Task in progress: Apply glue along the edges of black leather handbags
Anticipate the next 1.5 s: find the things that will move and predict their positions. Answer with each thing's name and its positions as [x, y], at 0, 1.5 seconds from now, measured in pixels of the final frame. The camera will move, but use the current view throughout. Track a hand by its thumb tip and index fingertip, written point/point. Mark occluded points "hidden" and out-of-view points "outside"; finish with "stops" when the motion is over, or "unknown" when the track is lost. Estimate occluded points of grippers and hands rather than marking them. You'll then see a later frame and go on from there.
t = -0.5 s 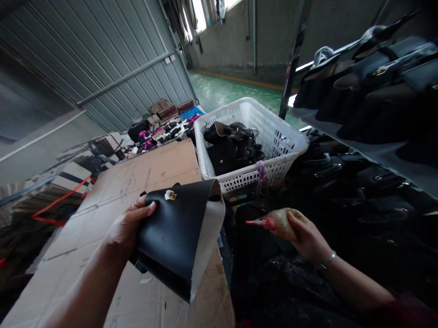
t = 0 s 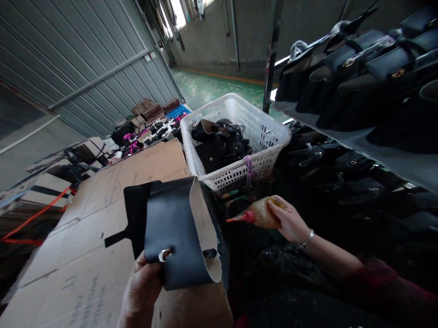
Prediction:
glue squeeze bottle with red nozzle: [262, 213] [246, 217]
right hand: [267, 202]/[268, 203] [247, 208]/[252, 210]

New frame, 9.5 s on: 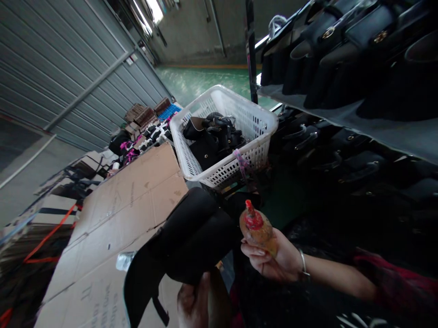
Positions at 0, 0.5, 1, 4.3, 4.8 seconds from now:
black leather handbag: [186, 244] [172, 242] [165, 269] hidden hidden
glue squeeze bottle with red nozzle: [258, 231] [244, 235] [263, 208] [227, 186] [233, 201]
left hand: [207, 277]/[202, 274] [149, 241]/[150, 233] [132, 253]/[135, 243] unknown
right hand: [248, 229]/[248, 235] [237, 224]/[235, 237] [259, 203]/[256, 203] [224, 179]/[232, 180] [230, 192]/[237, 193]

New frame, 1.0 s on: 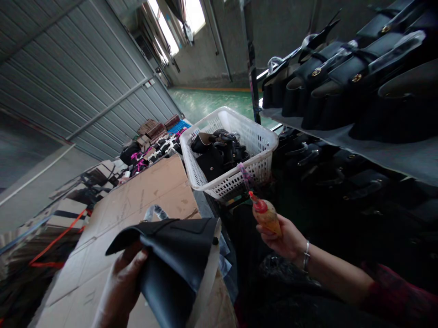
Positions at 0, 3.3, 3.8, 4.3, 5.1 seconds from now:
black leather handbag: [174, 264] hidden hidden hidden [183, 258]
glue squeeze bottle with red nozzle: [266, 217] [232, 195] [238, 209] [243, 205] [247, 228]
right hand: [262, 212]/[259, 212] [230, 188]/[237, 191] [235, 200]/[242, 203] [241, 196]/[247, 199] [242, 215]/[249, 219]

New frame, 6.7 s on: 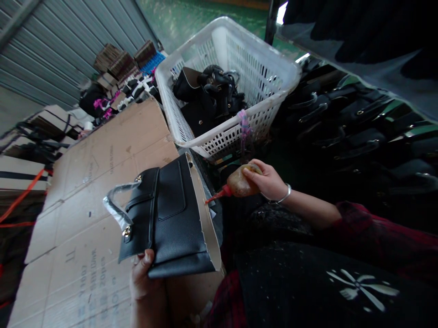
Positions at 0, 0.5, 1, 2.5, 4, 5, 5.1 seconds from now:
black leather handbag: [170, 219] [175, 210] [180, 207] hidden [157, 200] stops
glue squeeze bottle with red nozzle: [242, 181] [255, 213] [248, 217] [252, 163] [227, 159] [226, 165] [229, 171]
left hand: [151, 247]/[147, 241] [169, 235]/[174, 237] [126, 247]/[129, 237] unknown
right hand: [241, 173]/[247, 173] [248, 204]/[244, 215] [242, 210]/[237, 217] [255, 152]/[259, 156] [224, 149]/[231, 152] [222, 156]/[228, 159] [225, 161]/[230, 165]

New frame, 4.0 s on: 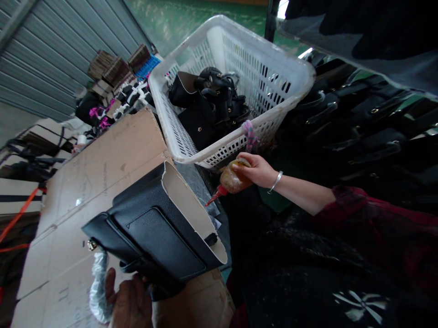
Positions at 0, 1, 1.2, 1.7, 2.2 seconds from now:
glue squeeze bottle with red nozzle: [234, 178] [233, 184] [237, 191] [242, 187] [243, 197]
right hand: [230, 167]/[238, 168] [228, 175]/[234, 176] [231, 181]/[236, 182] [240, 175]/[243, 175] [239, 186]/[244, 186]

